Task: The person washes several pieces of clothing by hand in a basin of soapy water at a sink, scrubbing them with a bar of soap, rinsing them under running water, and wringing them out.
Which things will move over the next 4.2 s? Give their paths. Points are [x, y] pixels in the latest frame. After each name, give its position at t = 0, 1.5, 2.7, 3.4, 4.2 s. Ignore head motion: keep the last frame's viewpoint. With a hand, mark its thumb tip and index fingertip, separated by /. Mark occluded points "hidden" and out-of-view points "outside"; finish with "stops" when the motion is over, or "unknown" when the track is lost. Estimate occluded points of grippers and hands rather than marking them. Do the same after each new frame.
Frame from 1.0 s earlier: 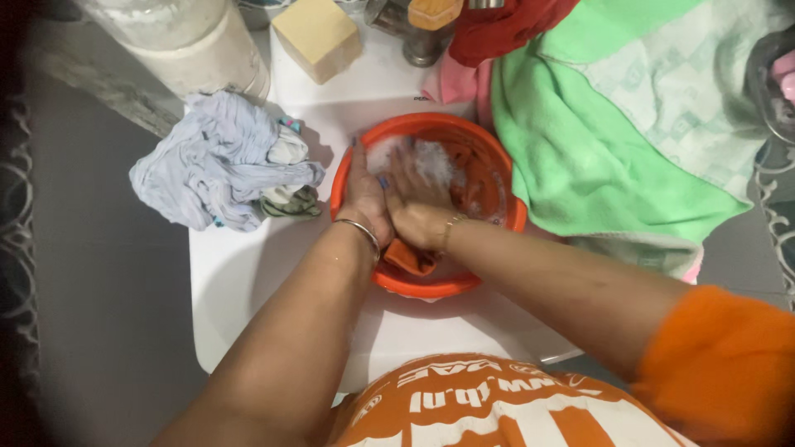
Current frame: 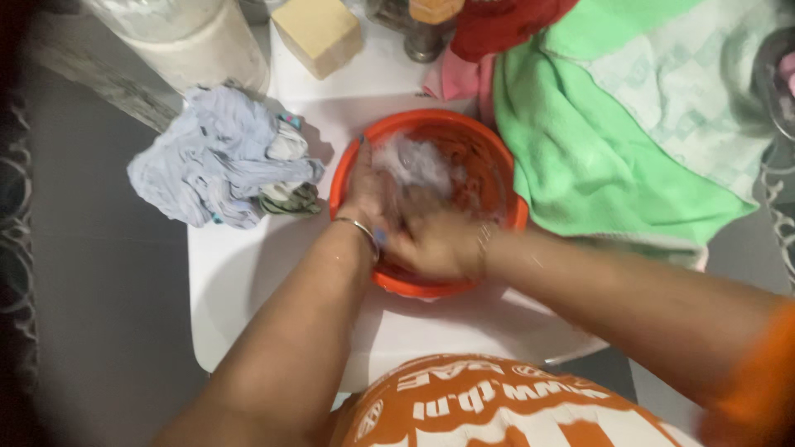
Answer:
orange-red garment: [457, 189] [425, 216] [428, 234] [453, 187] [450, 180]
left hand: [364, 133]/[424, 146] [414, 166]/[400, 163] [404, 114]/[426, 120] [434, 193]/[425, 179] [429, 119]/[450, 122]
right hand: [392, 251]/[409, 213] [450, 172]/[449, 138] [409, 110]/[412, 127] [495, 119]/[496, 97] [431, 92]/[432, 106]

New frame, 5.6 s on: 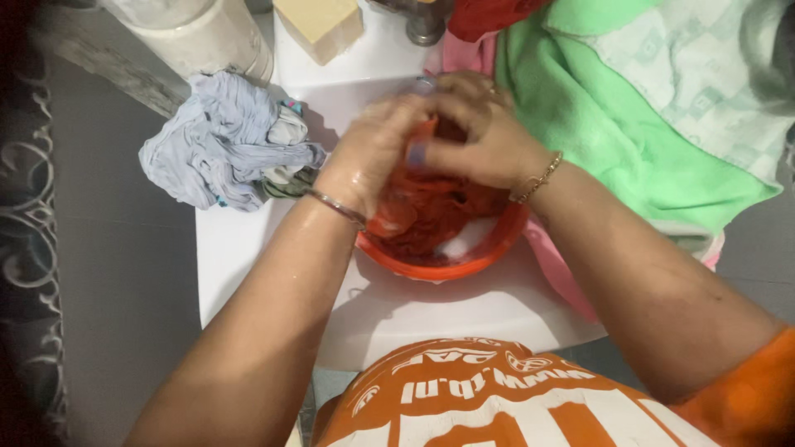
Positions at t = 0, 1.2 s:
orange-red garment: [429, 192] [452, 185]
left hand: [422, 107]/[420, 116] [437, 145]/[453, 149]
right hand: [438, 125]/[444, 112] [414, 110]/[425, 118]

